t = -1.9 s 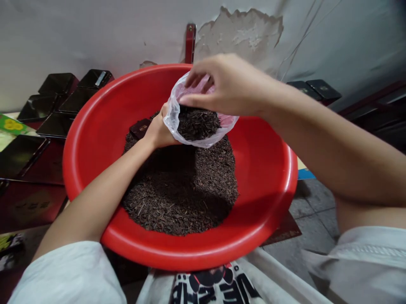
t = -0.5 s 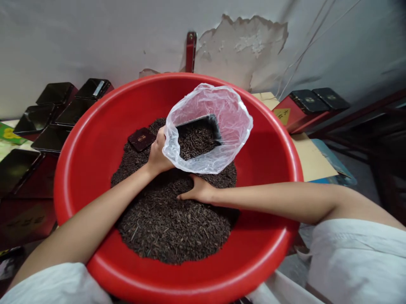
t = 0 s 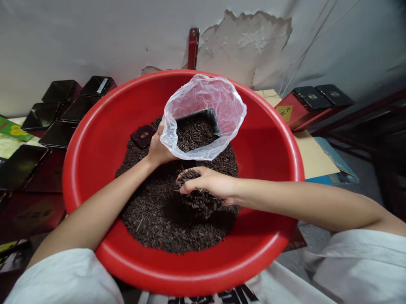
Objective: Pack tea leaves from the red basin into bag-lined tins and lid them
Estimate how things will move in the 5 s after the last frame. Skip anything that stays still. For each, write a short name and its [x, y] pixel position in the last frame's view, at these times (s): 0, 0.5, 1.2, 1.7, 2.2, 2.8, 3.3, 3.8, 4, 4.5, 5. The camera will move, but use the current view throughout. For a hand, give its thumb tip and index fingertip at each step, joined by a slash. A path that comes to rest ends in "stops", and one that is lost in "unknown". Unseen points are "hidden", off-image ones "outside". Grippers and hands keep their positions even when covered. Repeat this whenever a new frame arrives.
red tea tin: [193, 136] [192, 137] [192, 128] [191, 132] [189, 137] [192, 147] [187, 143] [190, 141] stops
translucent plastic liner bag: [203, 117] [183, 122] [197, 109] [195, 106] [190, 113] [194, 133] [185, 129] [200, 120] [196, 126] [190, 135] [187, 133]
handful of dark tea leaves: [200, 193] [218, 105] hidden hidden hidden hidden hidden hidden hidden hidden hidden
left hand: [191, 156]/[178, 126] [188, 153]/[174, 118] [191, 149]/[172, 119] [189, 149]/[176, 118] [178, 156]/[174, 112] [192, 151]/[182, 130] [186, 129]/[173, 132] [192, 145]/[195, 135] [194, 137]/[188, 134] [187, 126]/[183, 120] [192, 141]/[191, 115]
right hand: [180, 192]/[180, 187] [188, 85]/[184, 103] [189, 78]/[192, 84] unknown

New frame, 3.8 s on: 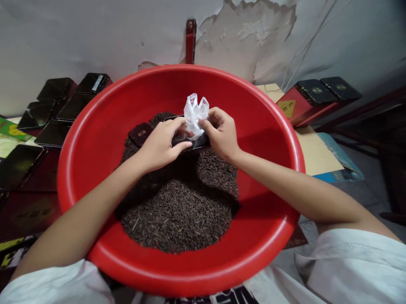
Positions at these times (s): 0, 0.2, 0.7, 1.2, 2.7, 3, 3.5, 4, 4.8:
translucent plastic liner bag: [195, 117] [191, 123] [185, 133] [183, 131] [176, 137] [176, 138] [187, 137] stops
black tin lid with gold emblem: [141, 134] [141, 134] [141, 134] [141, 134] hidden hidden [133, 130] [176, 124] [202, 136]
left hand: [188, 143]/[191, 133] [190, 134]/[184, 132] [183, 124]/[178, 117] [188, 139]/[187, 112] [152, 136]/[146, 128] [151, 142]/[146, 135] [125, 119]/[130, 130] [158, 105]/[160, 101] [175, 113]/[176, 95]
right hand: [195, 116]/[198, 124] [191, 120]/[198, 120] [184, 138]/[184, 119] [175, 162]/[171, 127] [175, 161]/[172, 126] [176, 154]/[173, 123] [213, 110]/[211, 99] [209, 137]/[205, 84] [215, 150]/[191, 117]

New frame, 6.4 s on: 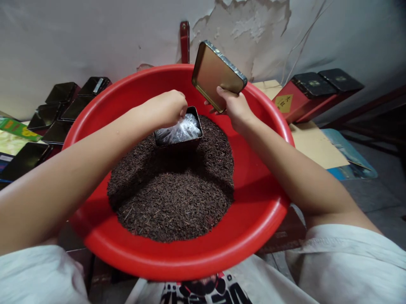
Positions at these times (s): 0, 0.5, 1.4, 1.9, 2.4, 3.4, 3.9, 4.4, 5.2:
red tea tin: [180, 135] [180, 135] [180, 135] [180, 135] [180, 135] [181, 143] [180, 144] [180, 154] [181, 150]
translucent plastic liner bag: [186, 129] [191, 129] [188, 129] [177, 129] hidden hidden hidden hidden hidden
black tin lid with gold emblem: [218, 77] [215, 82] [215, 85] [204, 78] [176, 117] [181, 125] [178, 127] [179, 145] [179, 138]
right hand: [213, 84]/[212, 92] [210, 86]/[207, 95] [211, 92]/[209, 97] [207, 92]/[202, 93] [188, 114]/[181, 108] [188, 112]/[188, 115] [184, 119]/[190, 102] [195, 110]/[186, 125] [185, 122]/[182, 108]

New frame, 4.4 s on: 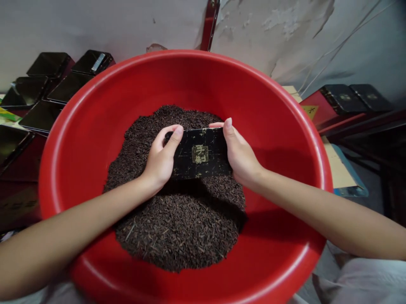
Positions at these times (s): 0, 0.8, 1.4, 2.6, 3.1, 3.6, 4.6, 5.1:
red tea tin: [199, 165] [202, 160] [197, 161] [321, 172] [325, 163] [332, 154] [344, 138] [353, 139]
black tin lid with gold emblem: [199, 154] [204, 148] [212, 159] outside outside outside outside outside
left hand: [180, 123]/[183, 128] [213, 177]/[206, 124] [196, 165]/[213, 121] [333, 169]/[395, 160] [379, 193]/[382, 163] [377, 170]/[405, 147] [398, 145]/outside [394, 147]/outside
right hand: [232, 114]/[207, 128] [220, 129]/[210, 107] [197, 164]/[203, 115] [335, 175]/[402, 157] [365, 176]/[385, 170] [338, 156]/[385, 160] [357, 140]/[373, 136] [301, 166]/[303, 165]

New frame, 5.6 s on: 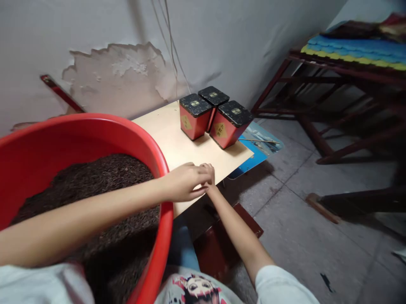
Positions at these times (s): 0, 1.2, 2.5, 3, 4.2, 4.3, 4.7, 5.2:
red tea tin: hidden hidden outside outside outside hidden outside [54, 196]
black tin lid with gold emblem: hidden hidden outside outside hidden hidden outside [56, 219]
left hand: [205, 187]/[207, 187] outside outside outside outside unknown

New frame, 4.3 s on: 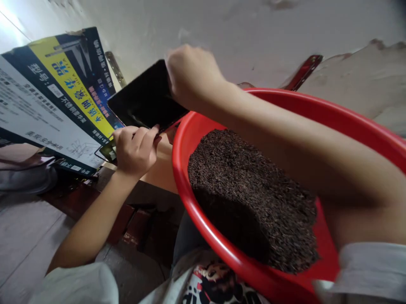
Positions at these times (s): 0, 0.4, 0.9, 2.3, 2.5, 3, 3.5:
red tea tin: [155, 114] [289, 120] [270, 136] [279, 144] [279, 145] [282, 144] [275, 145]
black tin lid with gold emblem: [150, 100] [298, 116] [261, 151] [218, 126] [225, 126] [229, 131] [233, 137]
left hand: [159, 137]/[163, 128] [259, 147]/[269, 145] [259, 158]/[250, 148] [218, 118]/[210, 119] [219, 130]/[216, 125] [248, 125]/[248, 125] [263, 150]/[259, 151]
right hand: [186, 63]/[178, 66] [354, 99]/[334, 100] [283, 154]/[283, 140] [317, 138]/[298, 130] [317, 138]/[300, 130] [321, 139]/[301, 130] [302, 147]/[286, 135]

